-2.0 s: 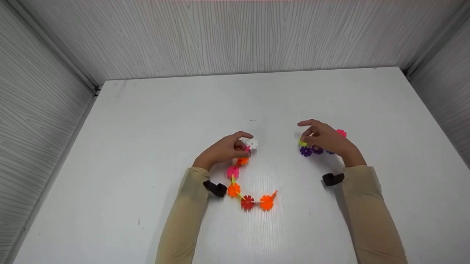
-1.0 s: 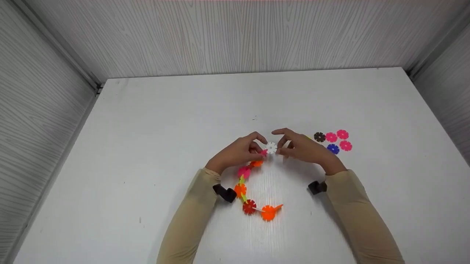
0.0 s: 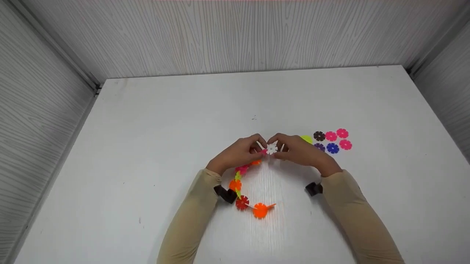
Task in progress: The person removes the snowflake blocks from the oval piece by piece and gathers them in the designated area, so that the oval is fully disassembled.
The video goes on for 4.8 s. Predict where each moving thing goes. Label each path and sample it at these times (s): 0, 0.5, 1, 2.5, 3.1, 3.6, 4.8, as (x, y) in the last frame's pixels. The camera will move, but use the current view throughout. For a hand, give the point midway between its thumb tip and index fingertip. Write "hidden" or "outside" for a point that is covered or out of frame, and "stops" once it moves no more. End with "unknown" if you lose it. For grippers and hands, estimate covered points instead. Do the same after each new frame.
chain of colorful snowflake blocks: (236, 185) (232, 182) (230, 179) (231, 179) (234, 180) (234, 178) (233, 174)
white snowflake block: (272, 149) (288, 139) (303, 127) (350, 121) (358, 131) (359, 138) hidden
pink snowflake block: (264, 152) (258, 148) (255, 146) (261, 149) (259, 148) (260, 145) (263, 145)
orange snowflake block: (256, 162) (250, 159) (247, 156) (252, 154) (252, 153) (253, 151) (255, 149)
left hand: (263, 149) (255, 146) (253, 143) (255, 150) stops
right hand: (266, 147) (285, 139) (298, 129) (348, 114) (357, 124) (357, 134) (325, 124)

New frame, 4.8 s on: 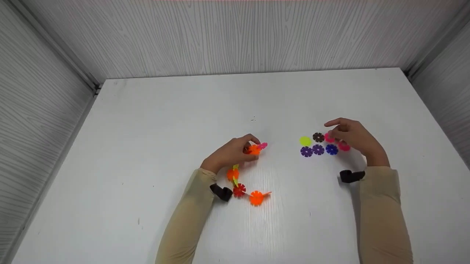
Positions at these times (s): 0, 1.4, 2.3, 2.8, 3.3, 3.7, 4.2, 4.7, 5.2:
pink snowflake block: (263, 146) (271, 150) (272, 152) (274, 148) stops
orange snowflake block: (254, 150) (262, 152) (264, 154) (263, 150) stops
right hand: (324, 125) (267, 146) (265, 150) (265, 148) stops

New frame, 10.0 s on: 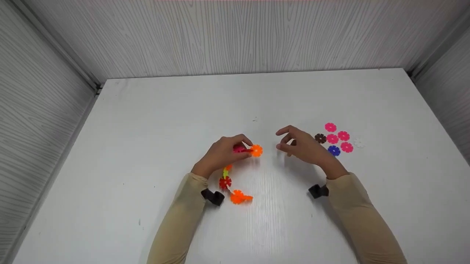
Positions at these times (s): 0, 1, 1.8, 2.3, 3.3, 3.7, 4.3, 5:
chain of colorful snowflake blocks: (225, 175) (231, 178) (218, 171) (211, 167) (213, 170) stops
orange snowflake block: (256, 150) (264, 155) (288, 140) (304, 131) (303, 126) (308, 123) (309, 127) (306, 130)
red snowflake block: (247, 150) (253, 154) (239, 146) (230, 140) (234, 144) (236, 146) (236, 149) (235, 150)
pink snowflake block: (239, 149) (245, 152) (230, 145) (220, 140) (223, 143) (225, 145) (227, 149) (227, 151)
left hand: (249, 148) (254, 153) (237, 145) (227, 139) (230, 143) (233, 145) (234, 147) (229, 150)
right hand: (274, 138) (259, 154) (283, 142) (300, 132) (301, 125) (306, 119) (308, 122) (308, 123)

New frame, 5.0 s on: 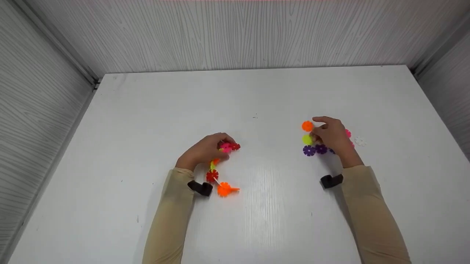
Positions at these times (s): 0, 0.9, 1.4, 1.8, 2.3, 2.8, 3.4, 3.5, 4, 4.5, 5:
chain of colorful snowflake blocks: (213, 169) (224, 171) (229, 172) (230, 172) (232, 175) (233, 175) (214, 164) stops
red snowflake block: (235, 147) (249, 146) (256, 149) (260, 150) (263, 153) (264, 153) (308, 125) (310, 123) (322, 120) (329, 118) (327, 122)
pink snowflake block: (226, 148) (240, 146) (245, 148) (250, 149) (254, 151) (254, 151) (231, 137) (231, 137) (234, 138) stops
left hand: (229, 147) (242, 146) (244, 146) (248, 148) (252, 150) (254, 150) (230, 135) (230, 136) (233, 136) stops
right hand: (309, 120) (290, 121) (270, 135) (261, 148) (258, 153) (260, 151) (301, 120) (304, 119) (319, 113) (325, 112) (326, 117)

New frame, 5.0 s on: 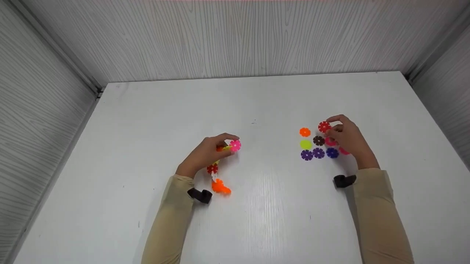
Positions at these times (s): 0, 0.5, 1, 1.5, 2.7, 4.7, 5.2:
chain of colorful snowflake blocks: (213, 169) (214, 169) (216, 171) (218, 170) (231, 177) (235, 174) (205, 165)
pink snowflake block: (235, 146) (236, 146) (238, 147) (243, 149) (260, 157) (267, 155) (310, 139)
left hand: (233, 143) (234, 144) (234, 146) (237, 147) (251, 154) (251, 153) (218, 143)
right hand: (323, 121) (321, 124) (315, 121) (298, 125) (257, 152) (263, 153) (306, 139)

